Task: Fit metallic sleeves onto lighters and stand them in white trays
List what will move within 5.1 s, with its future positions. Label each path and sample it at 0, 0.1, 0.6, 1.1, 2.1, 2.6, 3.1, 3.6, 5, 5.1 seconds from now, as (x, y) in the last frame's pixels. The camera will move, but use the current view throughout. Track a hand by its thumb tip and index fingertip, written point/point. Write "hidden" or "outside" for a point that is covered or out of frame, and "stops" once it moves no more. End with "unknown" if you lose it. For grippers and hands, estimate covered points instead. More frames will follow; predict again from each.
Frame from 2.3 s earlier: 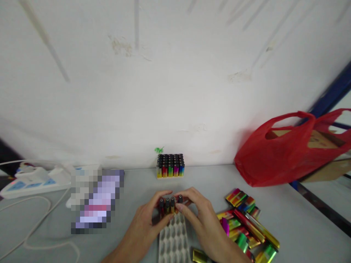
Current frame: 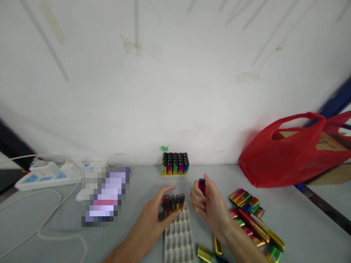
white slotted tray: (179, 235) (178, 234) (178, 235) (179, 234) (178, 234) (178, 234) (179, 235) (179, 235) (183, 220) (183, 220)
magenta-gold metallic lighter: (202, 188) (205, 190) (207, 192) (203, 194) (202, 197) (197, 193) (191, 198) (188, 201) (169, 194) (169, 194)
left hand: (177, 211)/(176, 190) (177, 211)/(176, 190) (178, 211)/(176, 190) (177, 212)/(176, 192) (177, 211)/(177, 193) (178, 210)/(177, 193) (179, 211)/(180, 193) (179, 210)/(179, 193) (171, 206)/(168, 184) (172, 208)/(168, 184)
right hand: (201, 174)/(202, 197) (202, 178)/(208, 201) (201, 181)/(207, 205) (198, 183)/(200, 203) (201, 179)/(193, 195) (196, 184)/(188, 190) (194, 184)/(186, 193) (189, 189)/(181, 194) (234, 192)/(236, 186) (234, 188)/(234, 182)

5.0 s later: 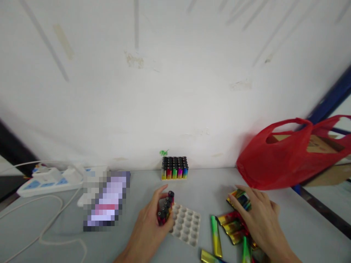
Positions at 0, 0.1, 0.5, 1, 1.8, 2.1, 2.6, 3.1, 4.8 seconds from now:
green-gold metallic lighter: (240, 199) (240, 196) (208, 187) (200, 189) (198, 198) (199, 198) (199, 195) (199, 195) hidden
left hand: (171, 210)/(167, 188) (171, 211)/(168, 188) (173, 239)/(175, 190) (171, 236)/(173, 189) (172, 236)/(173, 188) (171, 238)/(173, 189) (170, 241)/(173, 190) (169, 242)/(174, 191) unknown
right hand: (232, 194)/(234, 188) (232, 190)/(232, 185) (201, 178)/(199, 173) (198, 177)/(201, 199) (194, 186)/(201, 211) (195, 190)/(202, 213) (197, 184)/(202, 209) (197, 183)/(203, 208) unknown

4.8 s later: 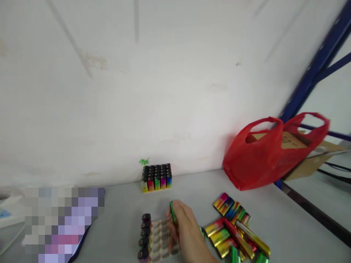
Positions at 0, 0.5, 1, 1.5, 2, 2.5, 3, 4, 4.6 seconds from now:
green-gold metallic lighter: hidden (171, 208) (173, 217) (179, 208) (178, 208) (180, 210) (175, 210) (156, 218) (155, 216)

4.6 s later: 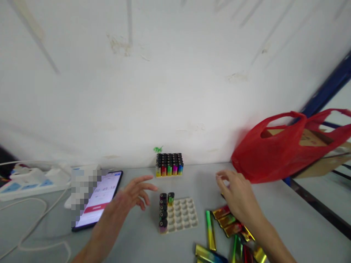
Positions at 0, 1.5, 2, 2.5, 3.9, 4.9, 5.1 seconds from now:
magenta-gold metallic lighter: hidden (227, 177) (205, 183) (202, 188) (195, 205) (176, 205) (174, 204)
right hand: (218, 177)/(216, 178) (221, 176)/(224, 181) (200, 174)/(209, 193) (199, 177)/(204, 199) (190, 193)/(196, 216) (175, 207)/(170, 205) (175, 209)/(167, 203)

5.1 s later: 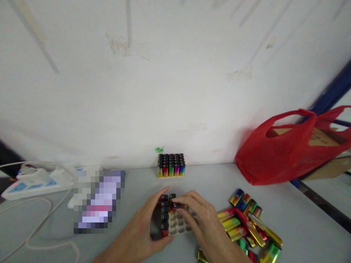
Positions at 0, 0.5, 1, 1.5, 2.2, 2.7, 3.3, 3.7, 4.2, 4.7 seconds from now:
blue-gold metallic lighter: (204, 256) (204, 256) (201, 243) (204, 185) (203, 205) (201, 207) (189, 200) (177, 215) (173, 210) (173, 210)
right hand: (177, 212)/(168, 205) (196, 238)/(202, 233) (193, 234)/(201, 231) (206, 184)/(200, 179) (198, 189)/(204, 218) (196, 192)/(203, 220) (188, 200)/(184, 208) (174, 221)/(171, 216) (181, 214)/(178, 201) outside

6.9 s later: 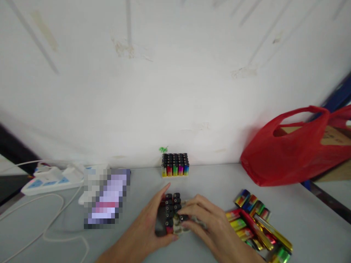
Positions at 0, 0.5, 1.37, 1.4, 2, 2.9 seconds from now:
blue-gold metallic lighter: (242, 198) (242, 198) (242, 199) (242, 198) (216, 185) (196, 213)
right hand: (182, 225)/(175, 219) (179, 226)/(177, 217) (239, 185)/(253, 195) (240, 186)/(253, 196) (211, 180)/(210, 188) (192, 198)/(191, 216)

